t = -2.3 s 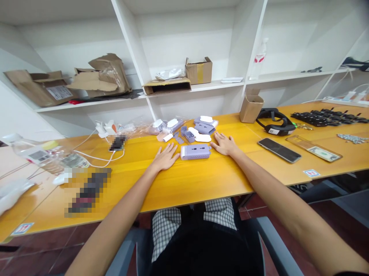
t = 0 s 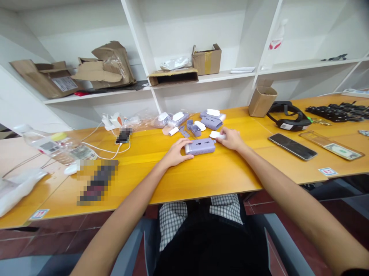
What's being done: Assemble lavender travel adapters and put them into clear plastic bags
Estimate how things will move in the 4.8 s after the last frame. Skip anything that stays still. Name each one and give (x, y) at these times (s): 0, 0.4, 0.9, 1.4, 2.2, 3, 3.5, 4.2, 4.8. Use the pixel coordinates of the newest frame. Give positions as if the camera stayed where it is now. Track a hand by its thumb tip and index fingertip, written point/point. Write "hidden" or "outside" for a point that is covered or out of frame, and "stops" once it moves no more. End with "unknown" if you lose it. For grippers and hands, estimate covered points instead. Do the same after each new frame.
white oval cover: (217, 135) (210, 133) (207, 139) (207, 141) (204, 143) (206, 145) (206, 147) (206, 146) (205, 143)
right hand: (217, 138)/(221, 136) (211, 136)/(214, 135) (207, 141)/(207, 139) (206, 140)/(208, 139) (203, 143)/(206, 141) (213, 151)/(208, 143) (212, 154)/(205, 145) (206, 149)/(203, 142) (209, 145)/(209, 142)

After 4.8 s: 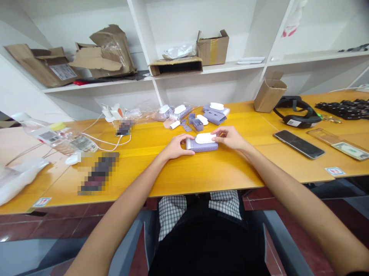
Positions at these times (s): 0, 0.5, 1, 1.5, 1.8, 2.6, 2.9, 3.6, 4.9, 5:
right hand: (210, 140)/(211, 136) (210, 145)/(209, 138) (209, 147)/(207, 141) (208, 143)/(207, 140) (209, 145)/(207, 141) (211, 146)/(216, 139) (214, 145)/(212, 136) stops

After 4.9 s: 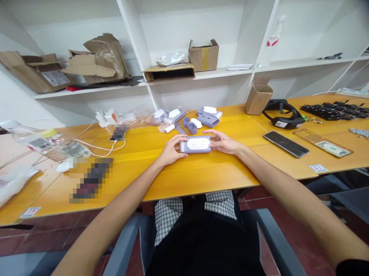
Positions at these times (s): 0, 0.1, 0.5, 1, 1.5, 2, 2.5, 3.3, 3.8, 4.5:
left hand: (189, 156)/(189, 143) (189, 156)/(188, 143) (188, 156)/(188, 143) (187, 156)/(188, 142) (187, 155)/(189, 140) (189, 154)/(187, 135) (190, 153)/(189, 138) (189, 153)/(183, 132) (174, 138)/(173, 131) (175, 146)/(176, 139)
right hand: (208, 146)/(204, 133) (208, 146)/(204, 133) (207, 146)/(203, 134) (206, 146)/(203, 135) (205, 146)/(204, 136) (204, 143)/(202, 135) (204, 143)/(202, 135) (209, 150)/(204, 140) (211, 143)/(207, 138) (210, 141)/(212, 134)

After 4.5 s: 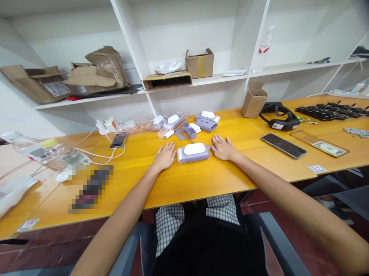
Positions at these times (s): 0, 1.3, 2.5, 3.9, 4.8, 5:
small lavender clip piece: hidden hidden (182, 146) (187, 146) (189, 150) (190, 150)
translucent purple strap: (187, 136) (187, 136) (202, 134) (203, 140) (195, 144) (195, 143)
left hand: (176, 152)/(176, 145) (181, 153)/(187, 154) (185, 148)/(185, 146) (190, 151)/(189, 142) (193, 156)/(193, 142) (193, 156)/(193, 142)
right hand: (210, 147)/(212, 139) (210, 155)/(201, 143) (201, 136)/(202, 136) (191, 144)/(193, 142) (191, 149)/(191, 146) (193, 149)/(192, 146)

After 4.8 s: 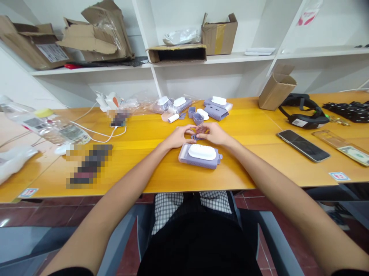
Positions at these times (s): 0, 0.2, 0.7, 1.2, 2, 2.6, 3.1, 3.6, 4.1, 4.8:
translucent purple strap: (202, 130) (201, 130) (202, 129) (207, 129) (207, 130) (207, 132) (208, 133) (203, 133) (205, 133) (209, 130)
left hand: (197, 144)/(198, 129) (197, 144)/(198, 129) (197, 144)/(197, 132) (197, 144)/(196, 136) (197, 142)/(195, 142) (197, 142)/(194, 141) (197, 142)/(195, 141) (197, 141)/(194, 139) (195, 136)/(191, 129) (198, 132)/(196, 128)
right hand: (196, 136)/(196, 132) (197, 137)/(197, 132) (199, 137)/(196, 132) (198, 133)/(206, 134) (197, 135)/(200, 133) (201, 140)/(195, 138) (200, 140)/(194, 138) (200, 140)/(195, 137) (197, 136)/(193, 133) (197, 132)/(196, 129)

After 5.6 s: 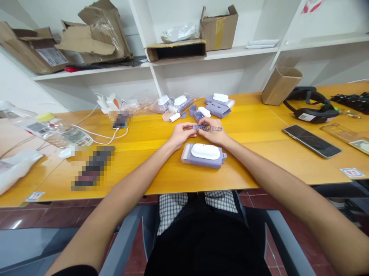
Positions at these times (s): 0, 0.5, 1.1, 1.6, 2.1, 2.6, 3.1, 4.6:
translucent purple strap: (210, 128) (214, 129) (211, 129) (209, 131) (212, 131) (213, 129) (212, 126) (204, 124)

